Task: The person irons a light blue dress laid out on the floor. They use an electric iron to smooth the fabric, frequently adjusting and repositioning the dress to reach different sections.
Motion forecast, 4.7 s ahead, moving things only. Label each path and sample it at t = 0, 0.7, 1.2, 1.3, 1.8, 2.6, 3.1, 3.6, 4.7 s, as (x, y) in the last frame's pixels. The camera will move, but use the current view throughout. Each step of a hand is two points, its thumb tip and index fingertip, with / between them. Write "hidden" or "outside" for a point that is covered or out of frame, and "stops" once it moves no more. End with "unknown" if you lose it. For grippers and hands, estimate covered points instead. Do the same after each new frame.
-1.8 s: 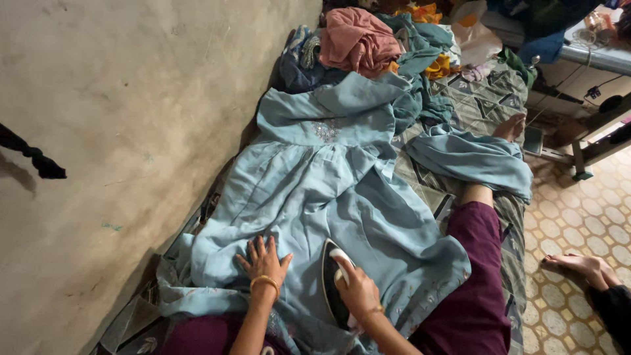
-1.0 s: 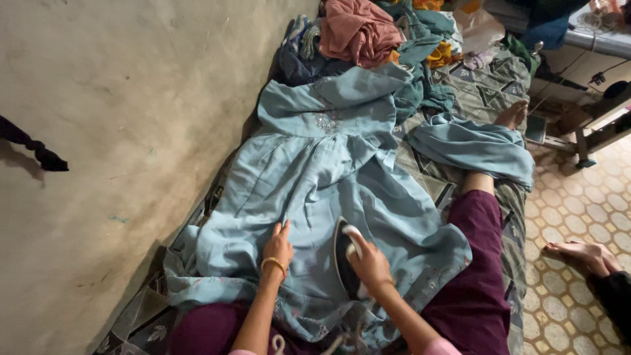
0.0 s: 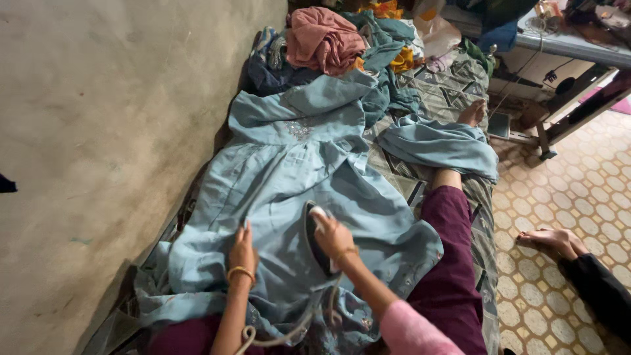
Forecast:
black and white electric iron: (318, 239) (308, 259) (335, 235) (340, 238) (351, 250) (338, 248) (333, 238) (328, 211) (292, 279)
light blue embroidered dress: (291, 199) (292, 197) (292, 196) (294, 198) (293, 196) (293, 196) (293, 196) (293, 196) (303, 205)
left hand: (250, 247)/(247, 220) (247, 250)/(241, 216) (249, 252)/(241, 216) (250, 252)/(241, 217) (252, 243)/(246, 215) (285, 248)/(263, 221) (285, 249)/(263, 223) (283, 250)/(262, 223) (250, 237)/(249, 218)
right hand: (317, 229)/(313, 212) (308, 255)/(303, 235) (334, 227)/(333, 208) (341, 228)/(340, 208) (353, 242)/(351, 222) (340, 242)/(338, 221) (336, 232)/(334, 211) (329, 202)/(328, 185) (293, 274)/(286, 253)

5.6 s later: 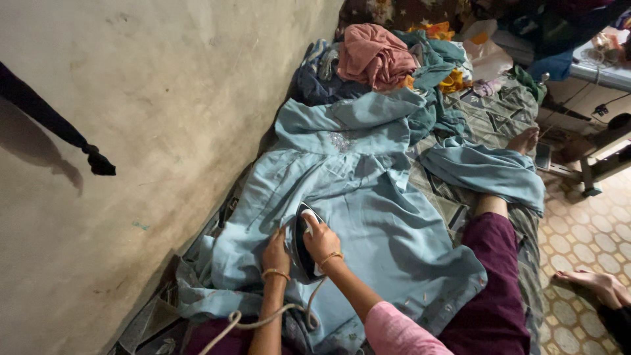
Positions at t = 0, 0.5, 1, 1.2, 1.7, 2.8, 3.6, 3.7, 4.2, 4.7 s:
black and white electric iron: (308, 242) (320, 257) (357, 265) (357, 228) (386, 299) (532, 257) (449, 271) (447, 269) (434, 272) (447, 267)
light blue embroidered dress: (333, 212) (333, 211) (333, 210) (332, 208) (339, 218) (361, 218) (348, 223) (346, 223) (328, 223) (340, 231)
left hand: (280, 244)/(282, 222) (284, 244)/(279, 222) (286, 248)/(275, 223) (288, 251)/(275, 225) (308, 258)/(302, 237) (498, 278)/(489, 271) (315, 273)/(304, 272) (295, 238)/(281, 236) (215, 237)/(200, 235) (367, 279)/(361, 270)
right hand: (309, 235)/(306, 217) (320, 249)/(319, 230) (359, 253)/(360, 232) (359, 218)/(362, 201) (390, 281)/(389, 258) (551, 263)/(565, 235) (460, 269)/(462, 239) (457, 269)/(459, 239) (443, 270)/(443, 242) (458, 266)/(459, 238)

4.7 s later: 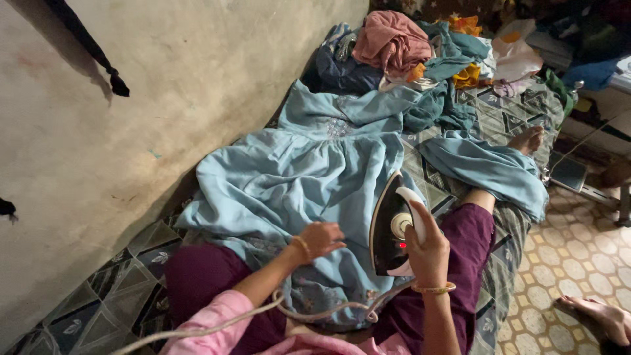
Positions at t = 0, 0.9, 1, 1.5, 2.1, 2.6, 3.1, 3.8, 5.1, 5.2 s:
black and white electric iron: (398, 226) (278, 208) (262, 205) (252, 216) (330, 202) (417, 223) (393, 216) (311, 239) (304, 247) (301, 240)
light blue embroidered dress: (317, 195) (317, 195) (317, 195) (353, 210) (356, 207) (356, 207) (348, 210) (349, 208) (346, 204) (345, 204)
left hand: (341, 243)/(338, 236) (284, 204)/(285, 208) (271, 202)/(271, 206) (253, 202)/(258, 205) (350, 194)/(355, 206) (339, 257)/(348, 231) (305, 318)/(307, 309) (265, 245)/(256, 219) (244, 192)/(238, 197) (244, 193)/(239, 196)
right hand: (408, 227)/(414, 201) (375, 219)/(397, 210) (371, 237)/(394, 227) (517, 256)/(526, 265) (361, 223)/(364, 210) (430, 218)/(439, 218) (398, 209)/(411, 201) (311, 224)/(318, 208) (303, 244)/(299, 224) (301, 238)/(296, 218)

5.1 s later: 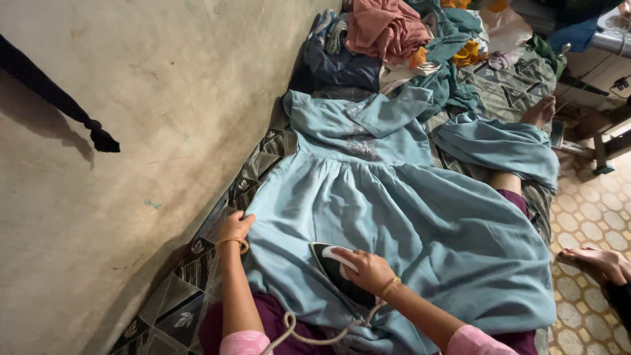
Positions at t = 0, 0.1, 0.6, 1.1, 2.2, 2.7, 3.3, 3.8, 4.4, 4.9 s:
black and white electric iron: (343, 271) (338, 264) (334, 266) (309, 231) (295, 220) (373, 268) (386, 259) (383, 233) (385, 243) (382, 254)
left hand: (253, 216)/(246, 221) (253, 217)/(246, 220) (259, 206)/(245, 208) (258, 205)/(247, 212) (251, 204)/(243, 206) (244, 206)/(238, 209) (246, 206)/(238, 207) (265, 208)/(252, 198) (307, 253)/(300, 247) (291, 245)/(287, 247)
right hand: (342, 268)/(331, 247) (337, 261)/(327, 240) (334, 260)/(324, 241) (307, 225)/(298, 206) (292, 212)/(283, 196) (375, 255)/(376, 235) (390, 243)/(395, 223) (385, 219)/(389, 201) (386, 225)/(392, 210) (385, 235)/(388, 221)

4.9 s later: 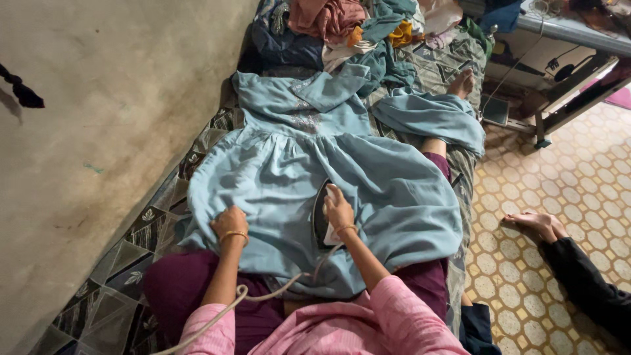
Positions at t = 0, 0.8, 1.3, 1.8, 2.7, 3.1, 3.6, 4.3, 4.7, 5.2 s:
black and white electric iron: (326, 215) (316, 198) (318, 232) (322, 192) (323, 221) (312, 190) (328, 236) (344, 214) (287, 194) (295, 214)
light blue embroidered dress: (312, 181) (311, 181) (312, 177) (311, 176) (313, 180) (319, 177) (323, 185) (329, 189) (337, 189) (328, 184)
left hand: (244, 214)/(242, 217) (263, 198)/(259, 198) (267, 194)/(264, 195) (267, 196)/(264, 197) (271, 200)/(267, 202) (275, 212)/(270, 203) (277, 214)/(273, 213) (272, 189)/(268, 190) (239, 186)/(247, 176) (231, 182)/(237, 172)
right hand: (328, 198)/(331, 185) (321, 184)/(322, 173) (323, 219)/(323, 207) (323, 179)/(326, 167) (325, 209)/(323, 194) (310, 179)/(308, 166) (328, 219)/(323, 205) (344, 201)/(342, 184) (282, 190)/(276, 175) (291, 206)/(286, 193)

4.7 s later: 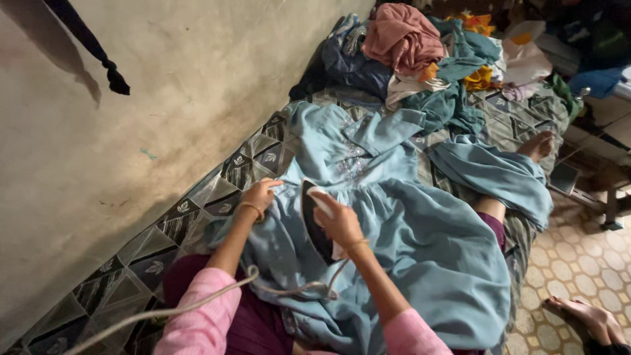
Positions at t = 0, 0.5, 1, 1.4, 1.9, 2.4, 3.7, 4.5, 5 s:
black and white electric iron: (321, 219) (323, 240) (314, 228) (301, 216) (310, 221) (305, 216) (326, 232) (316, 248) (323, 245)
light blue embroidered dress: (370, 222) (361, 214) (360, 215) (362, 217) (362, 213) (364, 211) (362, 215) (355, 215) (360, 213)
left hand: (272, 193)/(282, 185) (265, 187)/(274, 179) (262, 187)/(271, 175) (264, 192)/(271, 176) (274, 189)/(283, 184) (271, 182)/(281, 173) (269, 183)/(277, 170) (289, 204)/(282, 201) (286, 204)/(279, 202)
right hand: (317, 214)/(315, 196) (321, 230)/(318, 214) (311, 219)/(308, 204) (298, 209)/(294, 196) (307, 215)/(304, 201) (305, 211)/(299, 197) (326, 221)/(328, 207) (316, 236)/(317, 221) (322, 234)/(323, 218)

